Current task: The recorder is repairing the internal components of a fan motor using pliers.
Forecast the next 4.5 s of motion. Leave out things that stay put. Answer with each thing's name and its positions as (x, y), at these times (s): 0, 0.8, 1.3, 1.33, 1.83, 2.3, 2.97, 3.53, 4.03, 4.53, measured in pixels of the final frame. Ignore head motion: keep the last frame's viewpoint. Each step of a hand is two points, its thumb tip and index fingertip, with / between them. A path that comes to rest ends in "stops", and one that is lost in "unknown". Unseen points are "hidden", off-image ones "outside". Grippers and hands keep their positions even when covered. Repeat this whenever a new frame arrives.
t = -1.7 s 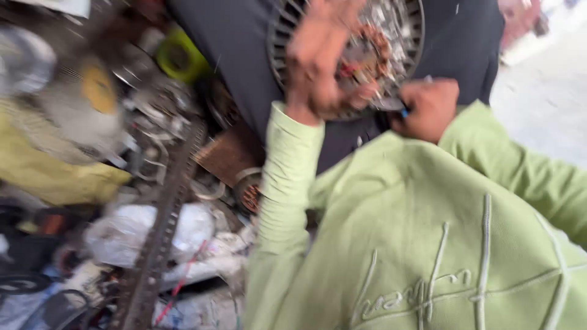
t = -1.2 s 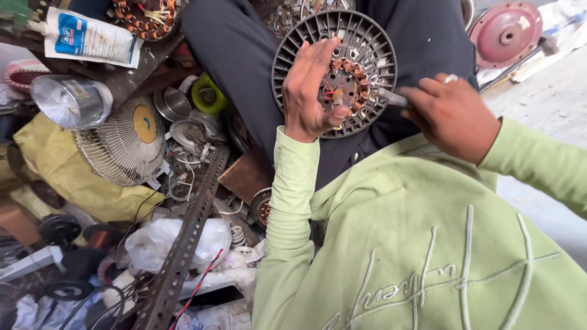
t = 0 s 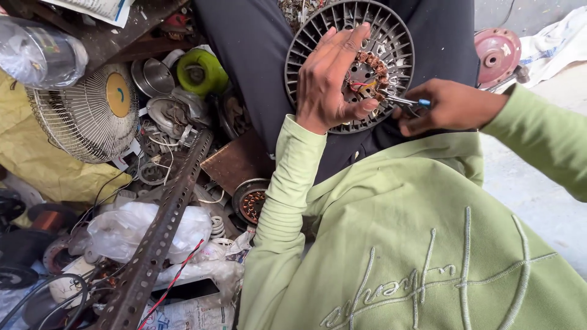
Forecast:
fan motor with copper coils and round black housing: (360, 73) (358, 67) (348, 73) (349, 74) (348, 75) (338, 82) (345, 71) (355, 70) (374, 71) (375, 65)
blue-handled metal pliers: (404, 103) (408, 97) (409, 87) (407, 87) (400, 85) (393, 96) (414, 92) (418, 90) (412, 101) (397, 96)
left hand: (379, 105)/(362, 20) (382, 97)/(358, 19) (367, 92)/(321, 29) (369, 92)/(319, 29) (346, 83)/(352, 19) (350, 95)/(361, 31) (367, 95)/(367, 33) (371, 94)/(374, 29) (396, 101)/(387, 40) (398, 96)/(390, 25)
right hand: (403, 130)/(397, 111) (391, 110)/(413, 104) (418, 109)/(416, 87) (420, 108)/(416, 87) (416, 91)/(405, 82) (407, 102)/(400, 94) (413, 95)/(417, 86) (423, 127)/(413, 112) (397, 128)/(406, 108) (392, 110)/(409, 109)

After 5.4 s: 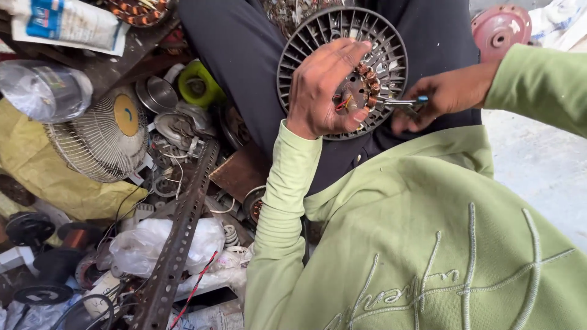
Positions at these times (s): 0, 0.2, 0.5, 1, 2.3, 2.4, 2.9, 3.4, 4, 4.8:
fan motor with copper coils and round black housing: (353, 84) (348, 83) (352, 73) (348, 84) (332, 87) (332, 90) (327, 102) (329, 109) (328, 107) (325, 106)
blue-handled metal pliers: (401, 103) (396, 107) (386, 126) (394, 103) (402, 105) (402, 107) (391, 97) (400, 120) (384, 123) (384, 123)
left hand: (367, 110)/(362, 40) (366, 111)/(360, 38) (353, 102)/(358, 34) (360, 106)/(358, 47) (351, 117)/(354, 51) (349, 116)/(353, 52) (338, 119)/(332, 68) (346, 122)/(336, 71) (346, 125)/(345, 71) (342, 123)/(337, 66)
right hand: (406, 127)/(401, 122) (395, 140)/(408, 123) (396, 138)/(407, 126) (409, 122)/(404, 102) (394, 130)/(407, 121) (395, 122)/(407, 116) (408, 107)/(403, 90) (423, 126)/(414, 121) (402, 127)/(391, 121) (393, 129)/(393, 121)

